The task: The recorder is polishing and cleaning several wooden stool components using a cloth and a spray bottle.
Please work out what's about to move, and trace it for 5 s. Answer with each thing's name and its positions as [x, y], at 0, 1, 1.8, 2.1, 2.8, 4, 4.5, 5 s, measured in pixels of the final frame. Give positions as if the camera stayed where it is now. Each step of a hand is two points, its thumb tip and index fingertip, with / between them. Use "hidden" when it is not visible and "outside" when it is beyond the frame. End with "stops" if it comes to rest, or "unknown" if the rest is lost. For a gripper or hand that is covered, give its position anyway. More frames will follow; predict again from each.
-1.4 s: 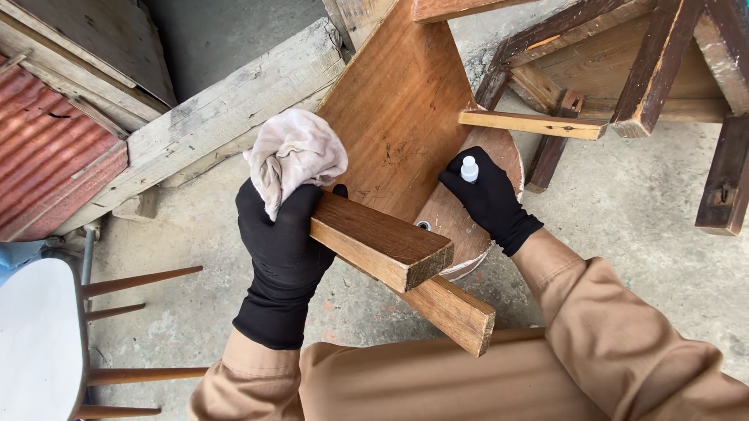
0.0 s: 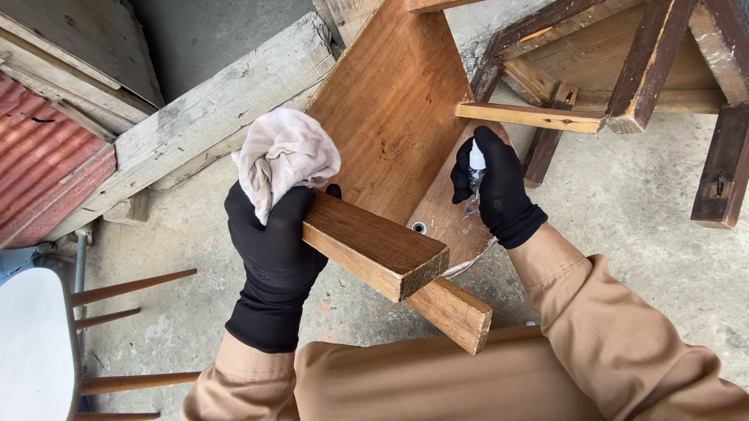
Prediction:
light brown wooden stool: [392, 123] [373, 153] [410, 170] [405, 164] [405, 164] [405, 164] [405, 164] [415, 166]
pale pink cloth: [287, 154] [239, 133] [294, 175] [156, 192] [520, 66] [581, 163] [523, 121] [375, 156]
small clear spray bottle: [476, 173] [497, 159] [521, 154] [508, 155] [557, 133] [598, 242] hidden hidden
left hand: [325, 192]/[315, 188] [306, 174]/[254, 160] [319, 205]/[280, 193] [120, 209]/[118, 205] [508, 129]/[529, 77] [580, 203]/[593, 165] [494, 208]/[469, 134] [339, 219]/[297, 206]
right hand: [483, 131]/[464, 161] [504, 117]/[482, 153] [512, 125]/[510, 129] [501, 123]/[500, 130] [536, 108]/[551, 109] [603, 252]/[623, 221] [535, 131]/[537, 89] [394, 174]/[376, 153]

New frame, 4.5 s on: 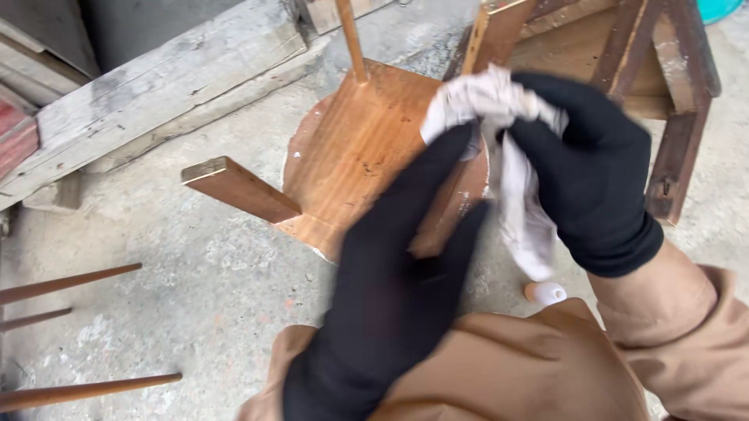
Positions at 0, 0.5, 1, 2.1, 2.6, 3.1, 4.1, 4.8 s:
light brown wooden stool: [369, 158] [382, 161] [376, 178] [373, 186] [370, 172] [374, 178] [369, 163] [379, 159]
pale pink cloth: [497, 123] [342, 149] [315, 143] [329, 98] [301, 190] [383, 93] [386, 72] [392, 80]
left hand: [469, 211]/[447, 132] [302, 214]/[256, 199] [299, 201]/[271, 192] [298, 203]/[271, 194] [295, 203]/[268, 193] [297, 205]/[267, 193] [295, 197]/[264, 188] [368, 164]/[359, 131]
right hand: [506, 134]/[510, 91] [361, 169]/[343, 146] [338, 150]/[315, 142] [339, 116]/[321, 104] [339, 191]/[300, 195] [408, 118]/[384, 95] [410, 105]/[386, 90] [410, 110]/[397, 83]

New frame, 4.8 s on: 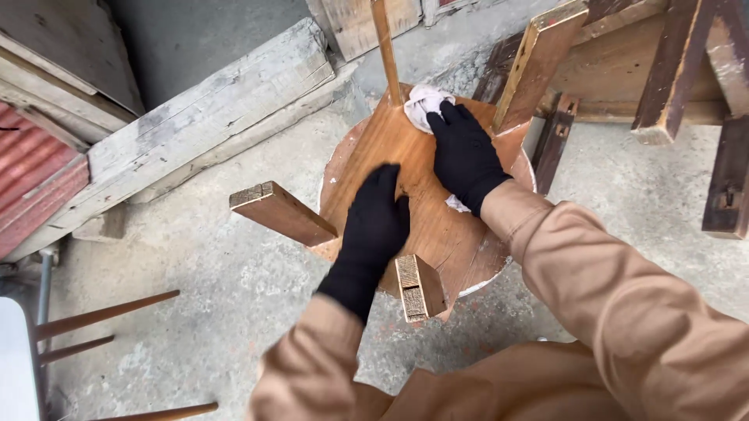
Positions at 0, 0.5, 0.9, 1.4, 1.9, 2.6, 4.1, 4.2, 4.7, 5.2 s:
light brown wooden stool: [415, 193] [419, 189] [422, 178] [417, 166] [416, 176] [426, 175] [402, 177] [396, 170] [405, 178] [422, 185]
pale pink cloth: [426, 108] [421, 80] [429, 92] [440, 110] [487, 142] [428, 203] [354, 129] [315, 186] [378, 207] [416, 193]
left hand: [404, 198]/[395, 165] [413, 164]/[386, 133] [410, 157]/[381, 125] [402, 163]/[381, 128] [401, 171]/[379, 137] [405, 173]/[384, 140] [397, 267]/[380, 235] [397, 271]/[379, 237] [392, 261]/[388, 250] [409, 271]/[382, 205]
right hand: [445, 138]/[431, 111] [438, 113]/[421, 84] [451, 124]/[435, 93] [462, 153]/[447, 115] [497, 187]/[492, 150] [433, 214]/[422, 205] [369, 149]/[340, 132] [362, 203]/[319, 191] [425, 220]/[393, 212] [452, 210]/[428, 189]

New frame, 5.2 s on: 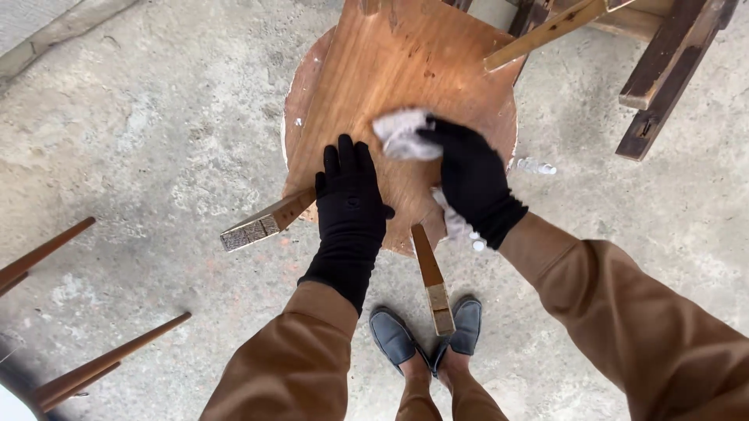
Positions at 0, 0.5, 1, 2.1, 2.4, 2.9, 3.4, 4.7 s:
light brown wooden stool: [404, 111] [393, 106] [398, 97] [403, 96] [407, 99] [399, 101] [412, 137] [403, 124]
pale pink cloth: [404, 133] [405, 98] [382, 112] [449, 85] [428, 133] [445, 103] [420, 41] [490, 94]
right hand: [444, 156]/[419, 132] [435, 124]/[460, 73] [388, 159]/[373, 133] [450, 124]/[440, 91] [438, 157]/[421, 133] [430, 160]/[435, 126] [399, 76]/[410, 33] [463, 127]/[461, 99]

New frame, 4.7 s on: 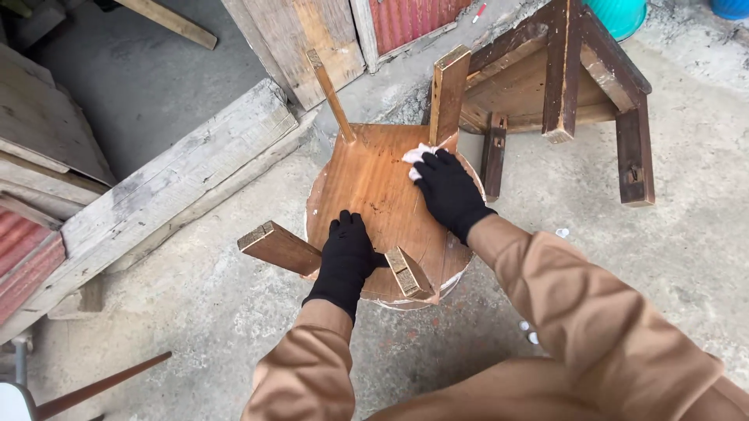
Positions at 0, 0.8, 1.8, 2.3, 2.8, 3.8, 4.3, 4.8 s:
light brown wooden stool: [384, 205] [385, 199] [394, 204] [465, 167] [440, 176] [442, 148] [428, 188] [426, 195]
pale pink cloth: [419, 158] [411, 232] [459, 186] [476, 174] [443, 188] [427, 122] [418, 85] [416, 91]
left hand: [390, 263]/[357, 218] [386, 257]/[356, 215] [443, 257]/[416, 237] [399, 240]/[396, 222] [355, 232]/[364, 220] [394, 225]/[381, 225] [395, 235]/[378, 242] [393, 236]/[380, 241]
right hand: [412, 184]/[404, 168] [424, 244]/[409, 231] [451, 210]/[446, 189] [478, 193]/[476, 162] [437, 213]/[435, 184] [361, 207]/[377, 201] [420, 66]/[437, 73] [419, 85]/[435, 87]

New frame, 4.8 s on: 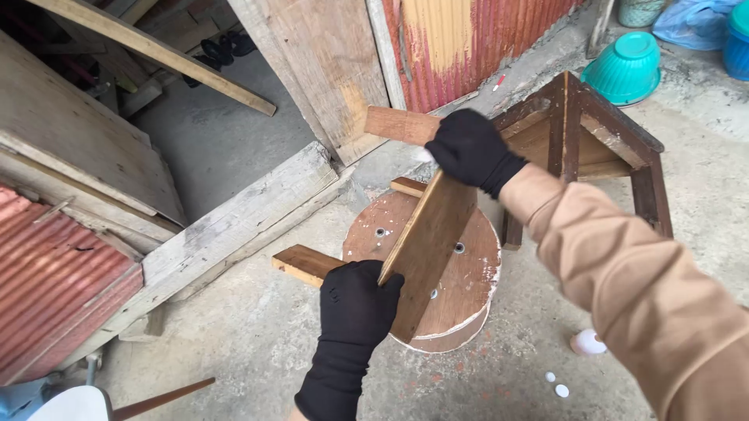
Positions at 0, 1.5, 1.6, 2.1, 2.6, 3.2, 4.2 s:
light brown wooden stool: [431, 240] [420, 217] [420, 232] [414, 231] [426, 214] [424, 213] [374, 232]
pale pink cloth: [425, 154] [435, 208] [481, 120] [460, 143] [429, 218] [444, 300] [672, 355]
left hand: [400, 275]/[389, 279] [400, 265]/[384, 268] [402, 266]/[388, 268] [402, 263]/[386, 271] [400, 269]/[381, 276] [401, 266]/[382, 272] [593, 380]/[567, 333]
right hand: [427, 150]/[441, 151] [426, 230]/[444, 195] [466, 144]/[481, 126] [451, 169]/[468, 146] [416, 246]/[432, 216] [459, 289]/[445, 277] [688, 348]/[663, 333]

